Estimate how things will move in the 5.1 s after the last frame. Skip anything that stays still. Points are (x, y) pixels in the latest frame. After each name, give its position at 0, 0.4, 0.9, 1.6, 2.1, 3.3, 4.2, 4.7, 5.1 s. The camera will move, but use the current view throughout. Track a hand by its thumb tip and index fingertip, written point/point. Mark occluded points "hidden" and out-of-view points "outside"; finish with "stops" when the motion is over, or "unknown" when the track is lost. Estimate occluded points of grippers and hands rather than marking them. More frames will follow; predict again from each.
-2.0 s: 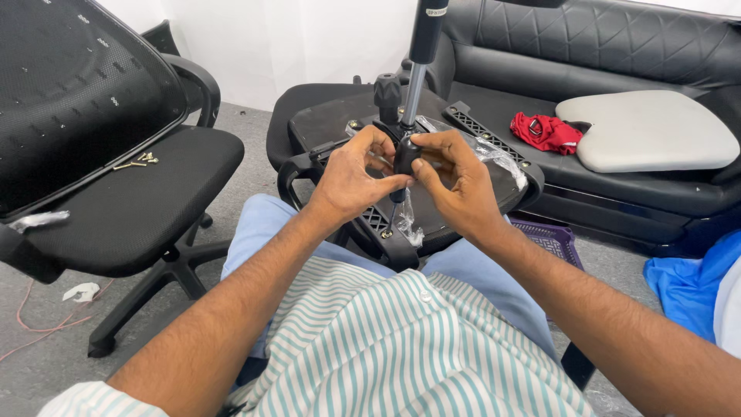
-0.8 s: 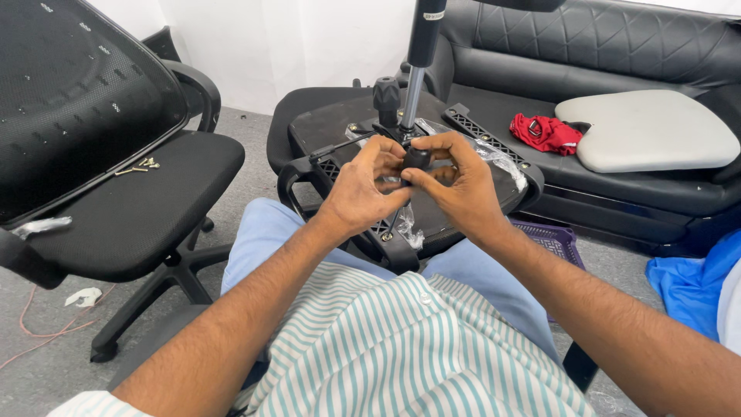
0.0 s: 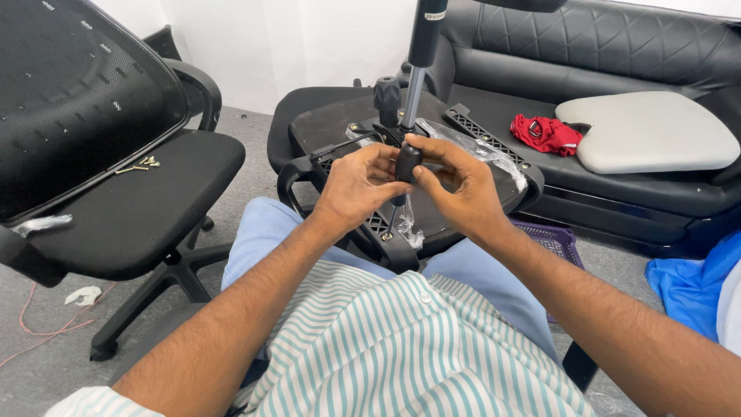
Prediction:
left hand: (409, 187)/(400, 159) (415, 189)/(399, 168) (414, 194)/(398, 169) (410, 186)/(395, 165) (412, 190)/(389, 168) (409, 193)/(390, 174) (369, 210)/(350, 223) (381, 217)/(371, 230) (381, 215)/(370, 227)
right hand: (415, 175)/(410, 143) (409, 175)/(415, 149) (408, 179)/(420, 150) (403, 184)/(413, 150) (407, 185)/(410, 147) (400, 185)/(402, 148) (400, 185)/(394, 141) (395, 191)/(398, 147) (397, 187)/(400, 142)

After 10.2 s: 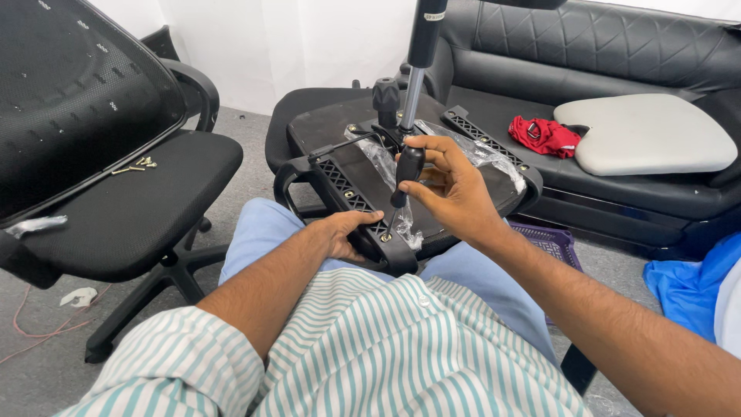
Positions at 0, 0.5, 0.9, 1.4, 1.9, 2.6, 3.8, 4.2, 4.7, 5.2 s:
right hand: (404, 189)/(409, 143) (404, 192)/(412, 146) (409, 188)/(411, 140) (409, 188)/(410, 141) (413, 189)/(413, 144) (415, 191)/(413, 147) (407, 188)/(415, 148) (419, 179)/(420, 138) (418, 182)/(417, 139) (406, 190)/(405, 146)

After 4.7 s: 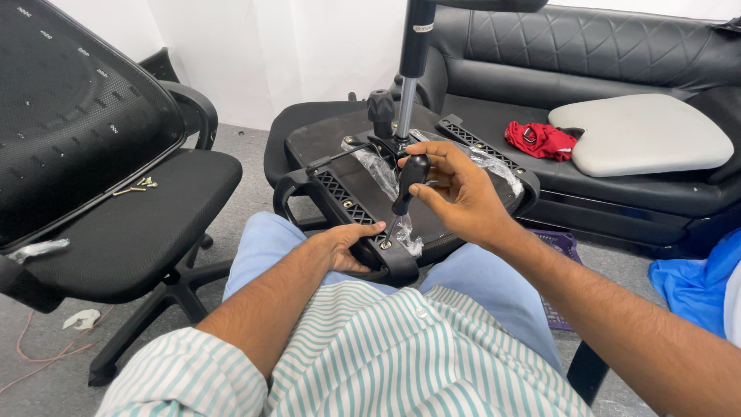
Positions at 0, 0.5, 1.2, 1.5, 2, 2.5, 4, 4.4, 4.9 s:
black-handled screwdriver: (408, 190) (401, 193) (407, 189) (410, 185) (480, 227) (403, 245) (391, 165) (390, 165) (392, 160)
black office chair seat with gas lift and armrests: (398, 171) (398, 171) (398, 171) (398, 171) (397, 177) (395, 167) (390, 157) (394, 163) (394, 163)
left hand: (383, 225)/(381, 240) (386, 224)/(386, 239) (387, 224)/(388, 237) (387, 219)/(386, 236) (352, 195)/(358, 210) (356, 196)/(359, 210) (162, 210)/(143, 184) (147, 198)/(144, 197) (164, 184)/(156, 184)
right hand: (414, 192)/(411, 151) (402, 200)/(400, 158) (401, 190)/(411, 152) (406, 185)/(416, 145) (429, 213)/(444, 205) (382, 275)/(383, 224) (386, 173)/(384, 152) (385, 173)/(383, 152) (389, 168)/(388, 148)

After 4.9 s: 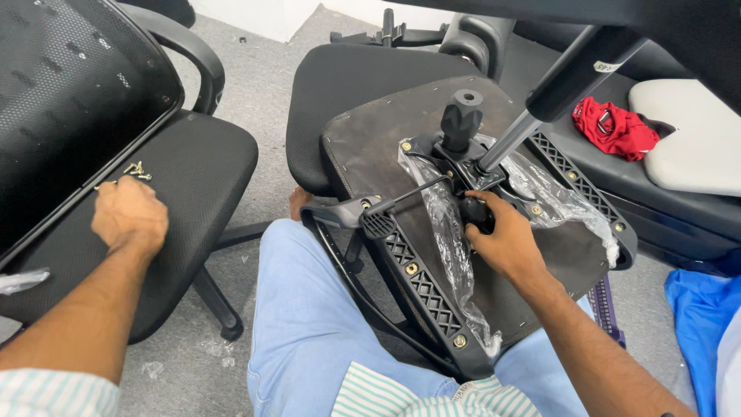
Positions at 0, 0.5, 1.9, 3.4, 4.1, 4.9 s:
black-handled screwdriver: (477, 217) (495, 238) (524, 282) (474, 238) (465, 234) (462, 230)
long brass bolt: hidden (324, 213) (479, 238) (439, 245) (435, 238) (433, 229)
left hand: (152, 193)/(141, 190) (314, 209)/(320, 213) (360, 228)/(386, 231) (363, 220)/(322, 207) (391, 219)/(358, 190) (374, 224)/(348, 192)
right hand: (472, 230)/(471, 195) (464, 240)/(468, 222) (490, 238)/(490, 243) (448, 247)/(446, 237) (441, 237)/(440, 229) (438, 233)/(441, 224)

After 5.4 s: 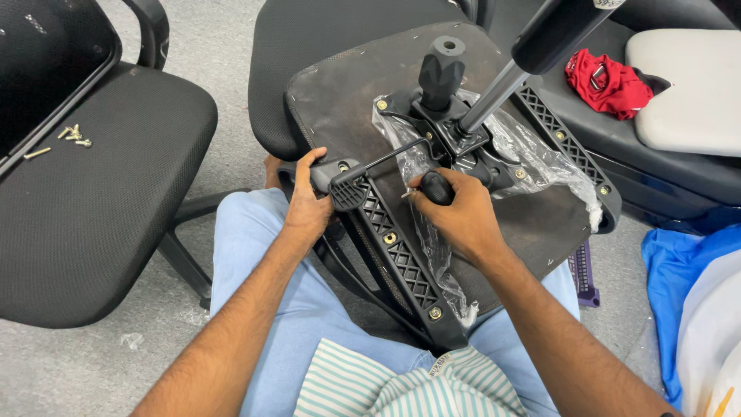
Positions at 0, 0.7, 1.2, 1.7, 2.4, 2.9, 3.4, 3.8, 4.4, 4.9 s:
black-handled screwdriver: (439, 192) (440, 184) (502, 208) (476, 226) (527, 169) (520, 93) (511, 93) (515, 89) (520, 94) (514, 121)
long brass bolt: (408, 193) (405, 188) (472, 218) (434, 233) hidden hidden hidden hidden hidden hidden
left hand: (354, 189)/(324, 151) (352, 192)/(336, 164) (338, 194)/(289, 154) (400, 233)/(405, 201) (315, 124)/(329, 131) (320, 121)/(293, 134) (333, 123)/(300, 140) (332, 140)/(310, 152) (335, 145)/(303, 164) (335, 145)/(304, 165)
right hand: (413, 197)/(416, 187) (414, 188)/(416, 182) (481, 216)/(480, 209) (440, 240)/(448, 232) (493, 175)/(500, 164) (475, 101)/(506, 88) (484, 86)/(503, 78) (488, 86)/(503, 71) (492, 89)/(510, 75) (485, 127)/(501, 123)

